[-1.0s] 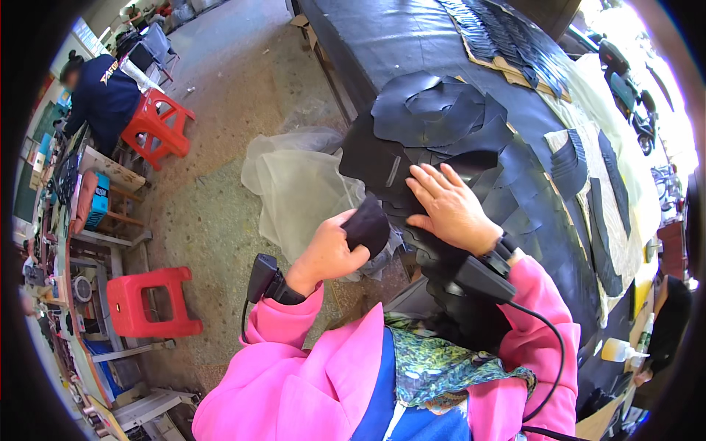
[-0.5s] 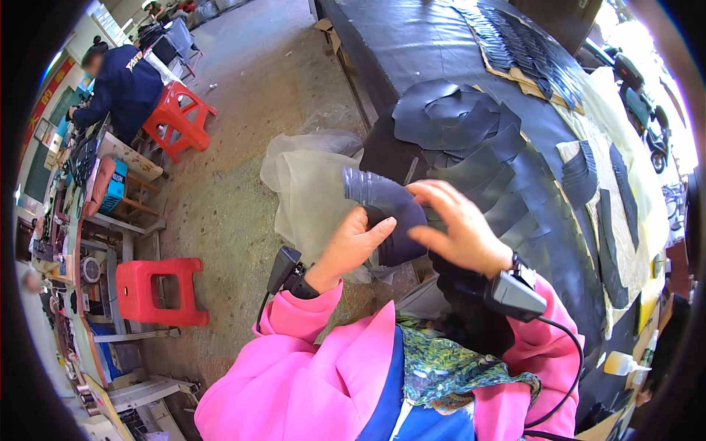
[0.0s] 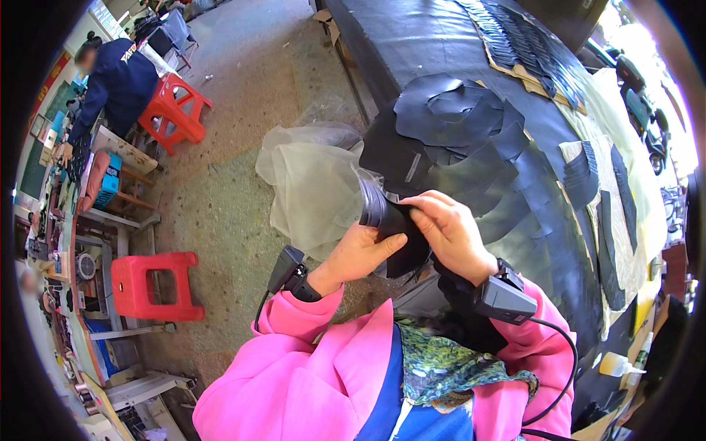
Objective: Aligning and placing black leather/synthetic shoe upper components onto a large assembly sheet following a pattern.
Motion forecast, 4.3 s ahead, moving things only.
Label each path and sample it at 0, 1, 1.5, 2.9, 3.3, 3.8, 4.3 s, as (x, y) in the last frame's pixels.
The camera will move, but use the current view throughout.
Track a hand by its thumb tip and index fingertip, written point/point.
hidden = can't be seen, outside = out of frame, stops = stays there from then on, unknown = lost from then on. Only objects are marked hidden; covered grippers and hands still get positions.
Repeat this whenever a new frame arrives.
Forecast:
stack of black leather pieces: (383, 219) (381, 234) (388, 235) (394, 230) (394, 226) (390, 230) (375, 219)
single black leather piece: (413, 237) (421, 172) hidden (420, 182) (420, 182) hidden hidden
left hand: (400, 235)/(403, 232) (373, 230)/(376, 224) (383, 232)/(382, 224) (381, 229)/(385, 223) (388, 225)/(389, 221) (383, 224)/(387, 221) (374, 215)/(378, 216)
right hand: (412, 216)/(407, 199) (424, 176)/(428, 166) unknown

